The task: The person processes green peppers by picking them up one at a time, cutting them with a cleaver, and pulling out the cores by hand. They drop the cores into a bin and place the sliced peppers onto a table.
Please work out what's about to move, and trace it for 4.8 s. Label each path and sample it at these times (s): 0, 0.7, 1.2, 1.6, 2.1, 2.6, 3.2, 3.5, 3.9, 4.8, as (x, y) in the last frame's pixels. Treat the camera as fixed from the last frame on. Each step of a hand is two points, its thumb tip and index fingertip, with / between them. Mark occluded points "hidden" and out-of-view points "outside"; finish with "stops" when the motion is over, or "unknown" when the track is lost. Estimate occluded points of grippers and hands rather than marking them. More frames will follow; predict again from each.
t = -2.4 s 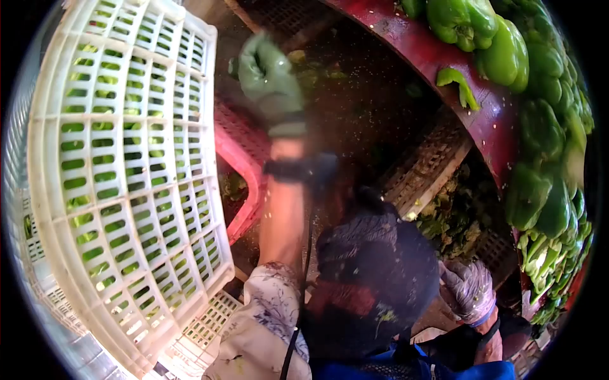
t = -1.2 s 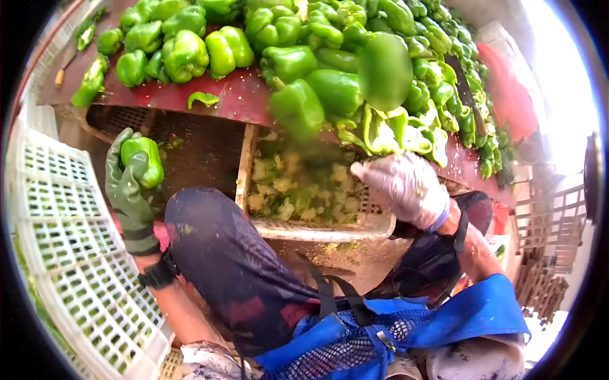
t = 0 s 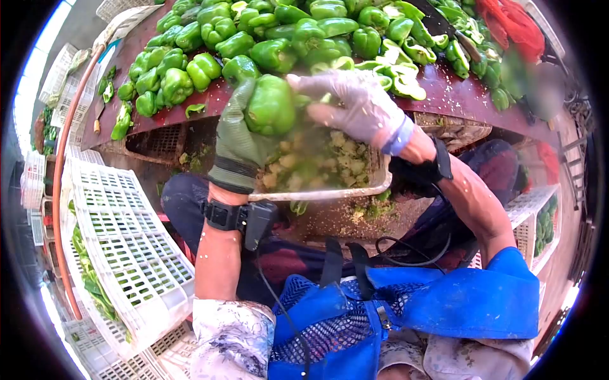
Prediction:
cleaver with wooden handle: (436, 21) (436, 21) (436, 21) (428, 13) outside (316, 42) (291, 135) (352, 29) (336, 40) (324, 34)
green bell pepper: (270, 105) (314, 117) (305, 107) (304, 104) (272, 91) (273, 83) (287, 86) (290, 93) (298, 79) (316, 92)
left hand: (246, 80)/(270, 76) (293, 98)/(326, 87) (277, 92)/(316, 87) (271, 88)/(303, 84) (236, 97)/(259, 77) (266, 97)/(265, 71) (307, 148)/(286, 116) (306, 106)/(276, 72) (319, 99)/(271, 54) (354, 124)/(291, 66)
right hand: (310, 109)/(295, 86) (418, 69)/(414, 47) (459, 45)/(462, 33) (452, 35)/(452, 20) outside (347, 106)/(345, 89) (370, 96)/(343, 62) (396, 55)/(391, 35) (355, 90)/(355, 95) (351, 94)/(344, 89)

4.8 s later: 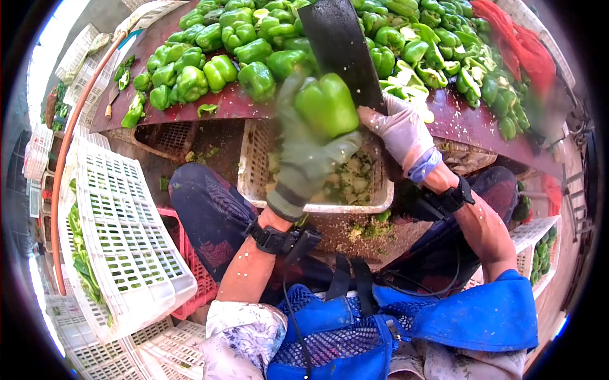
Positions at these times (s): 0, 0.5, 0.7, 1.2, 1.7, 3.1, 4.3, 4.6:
cleaver with wooden handle: (341, 49) (296, 164) (294, 181) (298, 169) (420, 30) (211, 94) (209, 87) (214, 91)
green bell pepper: (326, 105) (302, 98) (302, 101) (304, 105) (302, 104) (224, 103) hidden hidden
left hand: (360, 140)/(305, 77) (326, 132)/(282, 91) (324, 145)/(284, 101) (328, 148)/(293, 105) (322, 121)/(302, 91) (221, 107)/(220, 103) (229, 99)/(219, 90) (230, 95)/(232, 91)
right hand: (360, 111)/(354, 105) (379, 120)/(346, 90) (370, 137)/(347, 107) (373, 127)/(348, 94) (427, 48)/(423, 54) (248, 121)/(251, 120) (230, 108)/(235, 108) (244, 105)/(244, 105)

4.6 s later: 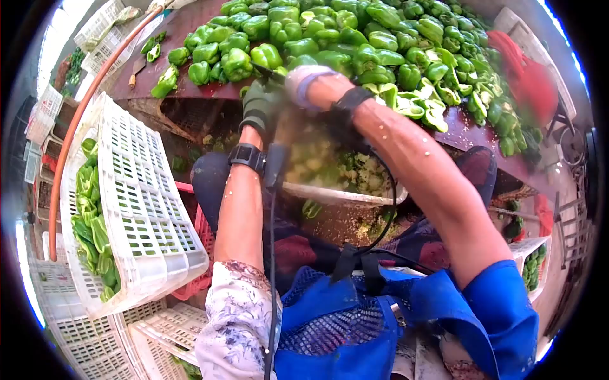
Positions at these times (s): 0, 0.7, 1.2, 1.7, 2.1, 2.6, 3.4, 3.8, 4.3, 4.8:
cleaver with wooden handle: (268, 73) (322, 48) (304, 70) (332, 55) (328, 57) (387, 115) (423, 86) (420, 84) (443, 84) (441, 99)
green bell pepper: hidden (287, 82) (286, 80) (294, 81) (296, 87) (306, 92) (328, 88) (349, 92) (318, 74) (318, 74)
left hand: (278, 81)/(279, 78) (291, 90)/(273, 75) (304, 87)/(276, 63) (313, 87)/(282, 65) (321, 87)/(291, 65) (342, 97)/(313, 60) (354, 87)/(332, 61) (396, 116)/(368, 80) (433, 108)/(420, 65) (408, 101)/(405, 70)
right hand: (301, 90)/(297, 91) (341, 78)/(351, 83) (326, 103)/(328, 107) (353, 86)/(353, 87) (343, 87)/(343, 90) (418, 141)/(421, 143) (438, 106)/(442, 108) (439, 121)/(438, 115) (460, 112)/(461, 110) (456, 124)/(451, 124)

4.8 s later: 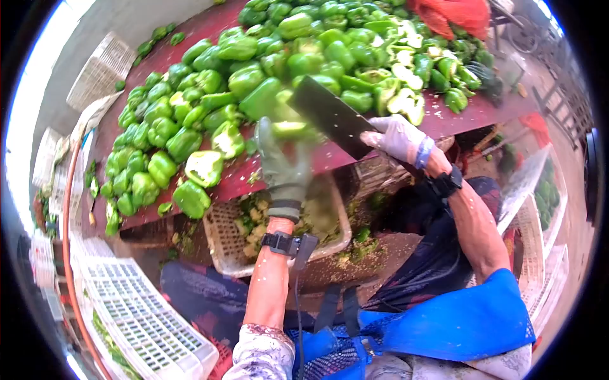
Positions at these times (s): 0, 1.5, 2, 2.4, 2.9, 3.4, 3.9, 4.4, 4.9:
cleaver with wooden handle: (331, 116) (296, 157) (296, 139) (284, 107) (281, 136) (301, 137) (278, 140) (279, 135) (336, 80)
green bell pepper: (238, 47) (234, 70) (221, 173) (216, 228) (211, 233) (262, 156) (269, 158) (270, 155) (266, 161)
left hand: (294, 144)/(264, 118) (223, 75)/(228, 59) (191, 173)/(218, 150) (223, 236)/(186, 196) (255, 228)/(174, 222) (280, 151)/(255, 148) (281, 168)/(263, 159) (285, 164)/(266, 153) (283, 164)/(246, 139)
right hand: (363, 136)/(360, 135) (325, 167)/(332, 169) (327, 163)/(326, 151) (322, 164)/(325, 136) (304, 184)/(305, 180) (333, 173)/(334, 162) (319, 167)/(327, 162) (328, 174)/(330, 169) (345, 104)/(356, 100)

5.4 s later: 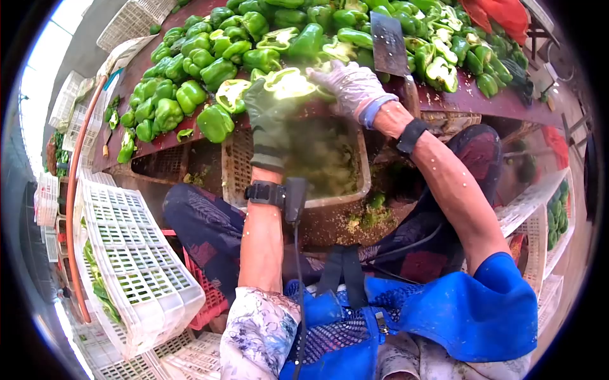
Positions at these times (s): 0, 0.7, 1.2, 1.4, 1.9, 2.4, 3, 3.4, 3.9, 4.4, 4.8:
cleaver with wooden handle: (388, 45) (388, 45) (388, 45) (388, 45) (392, 45) (402, 38) (324, 85) (321, 83) (327, 77) (322, 86) (318, 49)
large green bell pepper: hidden hidden hidden hidden hidden hidden hidden (323, 7) (319, 10) (244, 39) (220, 103)
green pepper half: (215, 123) (215, 123) (216, 120) (215, 116) (237, 106) (322, 57) hidden hidden hidden hidden hidden
left hand: (291, 96)/(270, 76) (288, 74)/(275, 66) (198, 113)/(188, 110) (219, 110)/(196, 114) (246, 109)/(214, 93) (341, 61)/(283, 36) (279, 108)/(261, 72) (316, 2)/outside (313, 7)/outside (215, 51)/(223, 38) (202, 103)/(222, 90)

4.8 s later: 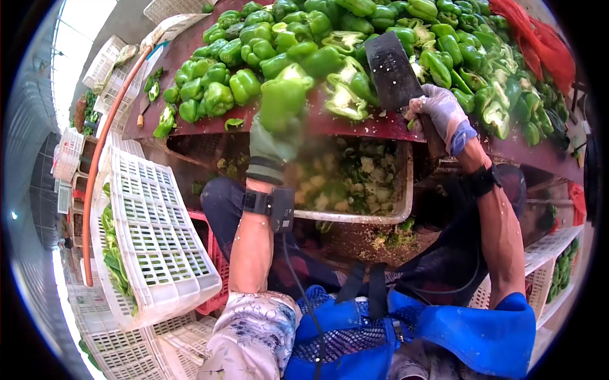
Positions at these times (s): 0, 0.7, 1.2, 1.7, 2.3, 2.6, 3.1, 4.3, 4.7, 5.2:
cleaver with wooden handle: (392, 71) (407, 62) (407, 62) (407, 62) (407, 62) (407, 62) (407, 62) (431, 85) (473, 53) (528, 69)
green bell pepper: (297, 74) (297, 74) (297, 74) (297, 74) (297, 74) (297, 74) (297, 74) (294, 90) (321, 73) (348, 72)
large green bell pepper: (283, 103) (330, 95) (322, 96) (310, 78) (317, 99) (324, 104) (365, 118) (392, 84) (392, 84) (415, 78)
left hand: (264, 100)/(288, 90) (318, 113)/(311, 99) (306, 115)/(300, 102) (288, 102)/(284, 86) (281, 125)/(299, 107) (281, 140)/(295, 108) (284, 123)/(299, 103) (278, 93)/(276, 94) (304, 54)/(298, 48) (420, 96)/(400, 52)
right hand: (409, 103)/(411, 99) (365, 103)/(359, 73) (334, 91)/(325, 71) (321, 69)/(315, 54) (333, 88)/(328, 85) (345, 95)/(336, 90) (348, 130)/(335, 118) (435, 107)/(415, 103) (482, 112)/(470, 105) (529, 139)/(517, 119)

